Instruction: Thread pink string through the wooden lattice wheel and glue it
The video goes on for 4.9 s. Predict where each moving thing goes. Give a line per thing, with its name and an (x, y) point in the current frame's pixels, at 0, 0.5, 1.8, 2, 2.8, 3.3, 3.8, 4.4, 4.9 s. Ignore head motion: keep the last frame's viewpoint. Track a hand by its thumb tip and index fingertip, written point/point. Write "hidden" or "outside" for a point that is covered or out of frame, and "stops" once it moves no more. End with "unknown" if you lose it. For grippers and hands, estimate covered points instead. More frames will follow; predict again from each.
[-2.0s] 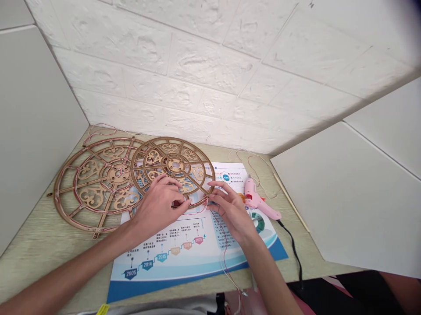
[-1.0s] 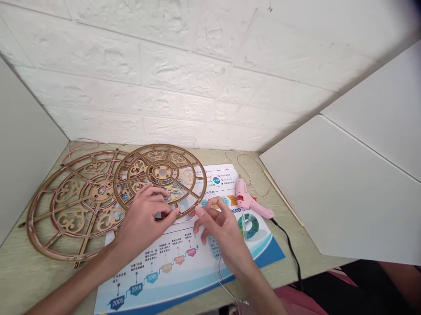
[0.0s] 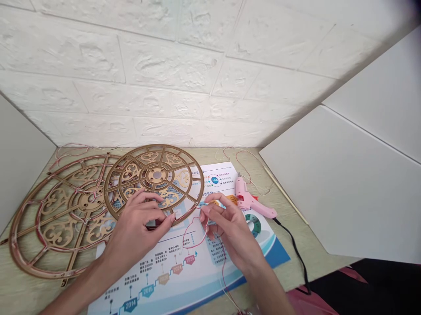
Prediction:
pink string: (201, 227) (191, 229) (197, 215) (197, 215) (197, 215) (197, 215) (197, 215) (197, 215) (195, 219)
right hand: (202, 206)/(206, 204) (194, 211)/(204, 210) (260, 206)/(255, 202) (263, 211)/(257, 205) (260, 212)/(251, 206) (258, 212)/(251, 206) (260, 213)/(257, 203) (205, 217)/(197, 202) (199, 198)/(194, 189)

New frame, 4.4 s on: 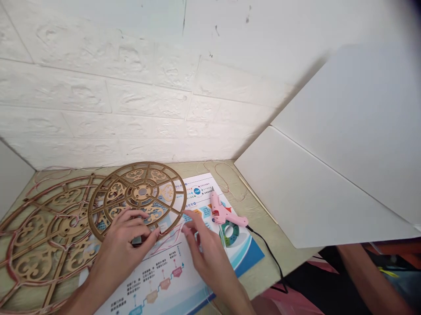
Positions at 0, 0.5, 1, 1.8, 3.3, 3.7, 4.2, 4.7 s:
pink string: (180, 231) (181, 233) (180, 236) (178, 236) (177, 236) (180, 231) (181, 231) (177, 241)
left hand: (156, 228)/(151, 243) (156, 228)/(148, 248) (156, 230)/(151, 246) (157, 225)/(153, 238) (157, 227)/(154, 233) (155, 225)/(157, 221) (152, 225)/(157, 223) (156, 230)/(156, 232)
right hand: (187, 228)/(180, 215) (180, 211)/(177, 203) (176, 217)/(175, 206) (170, 220)/(172, 213) (171, 221)/(171, 215) (162, 230)/(163, 222) (159, 231)/(161, 233) (160, 233)/(159, 234)

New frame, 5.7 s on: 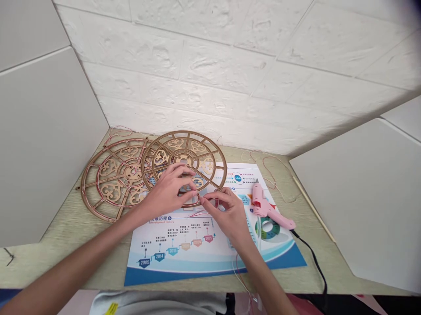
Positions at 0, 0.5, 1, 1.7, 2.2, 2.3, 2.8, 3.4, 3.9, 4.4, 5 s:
pink string: (207, 211) (207, 212) (207, 212) (206, 211) (203, 212) (203, 212) (203, 212) (202, 214) (203, 212) (213, 202) (208, 209)
left hand: (196, 193)/(196, 194) (198, 200)/(198, 204) (198, 200)/(196, 204) (198, 200)/(197, 205) (196, 201)/(195, 205) (196, 201)/(196, 205) (192, 191)/(193, 189) (180, 206)/(180, 206) (189, 205)/(184, 206) (195, 210)/(197, 201) (195, 208)/(198, 198)

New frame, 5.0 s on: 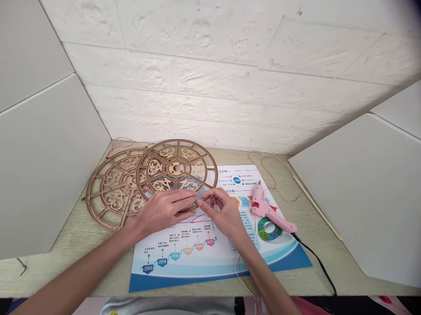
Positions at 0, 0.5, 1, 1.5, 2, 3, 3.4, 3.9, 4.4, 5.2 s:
pink string: (207, 213) (205, 214) (204, 215) (205, 215) (205, 215) (203, 214) (199, 217) (198, 217) (199, 218) (213, 212)
left hand: (194, 212)/(197, 202) (195, 211)/(196, 202) (195, 210)/(195, 203) (194, 201)/(195, 195) (195, 201)/(196, 200) (195, 201)/(197, 200) (194, 198)/(194, 201) (193, 198)/(193, 201) (192, 197)/(193, 200) (191, 195)/(192, 200)
right hand: (198, 199)/(202, 199) (198, 198)/(201, 199) (198, 199)/(200, 198) (198, 199)/(200, 199) (198, 199)/(200, 198) (199, 199)/(200, 194) (196, 202)/(198, 194) (197, 203)/(197, 194) (200, 203)/(198, 193) (216, 188)/(211, 182)

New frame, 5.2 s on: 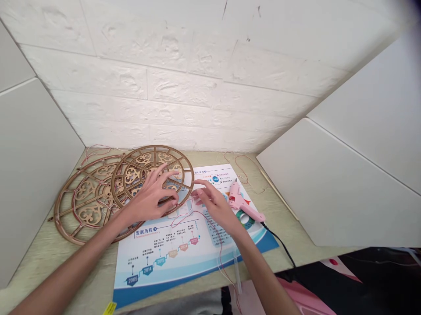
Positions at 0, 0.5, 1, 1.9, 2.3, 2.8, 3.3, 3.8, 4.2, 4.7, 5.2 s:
pink string: (195, 213) (194, 210) (190, 210) (188, 212) (190, 214) (192, 220) (200, 220) (194, 223) (193, 222) stops
left hand: (174, 199)/(175, 204) (173, 199)/(174, 204) (174, 200)/(174, 205) (174, 202)/(175, 207) (174, 202)/(174, 206) (175, 203)/(174, 207) (174, 203)/(174, 207) (176, 205)/(174, 208) (181, 209)/(171, 208) (181, 200)/(180, 201) (177, 197)/(176, 200)
right hand: (196, 190)/(192, 185) (193, 191)/(196, 203) (192, 195)/(191, 200) (190, 196)/(189, 195) (188, 196)/(192, 184) (188, 210)/(197, 178) (201, 205)/(194, 193) (190, 206)/(191, 197) (187, 204)/(187, 201) (186, 204)/(184, 201) (183, 200)/(182, 200)

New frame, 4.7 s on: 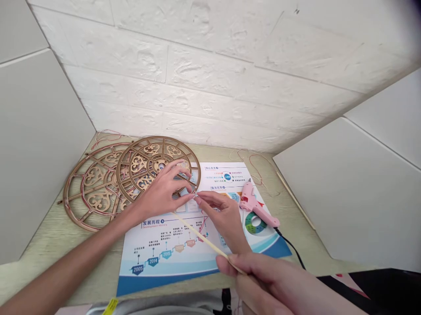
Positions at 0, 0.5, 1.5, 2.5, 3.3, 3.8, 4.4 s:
pink string: (203, 219) (202, 216) (204, 211) (202, 209) (207, 211) stops
right hand: (197, 198)/(195, 195) (195, 194)/(192, 194) (256, 242)/(278, 277) (257, 237)/(259, 267) (200, 188)/(202, 192) stops

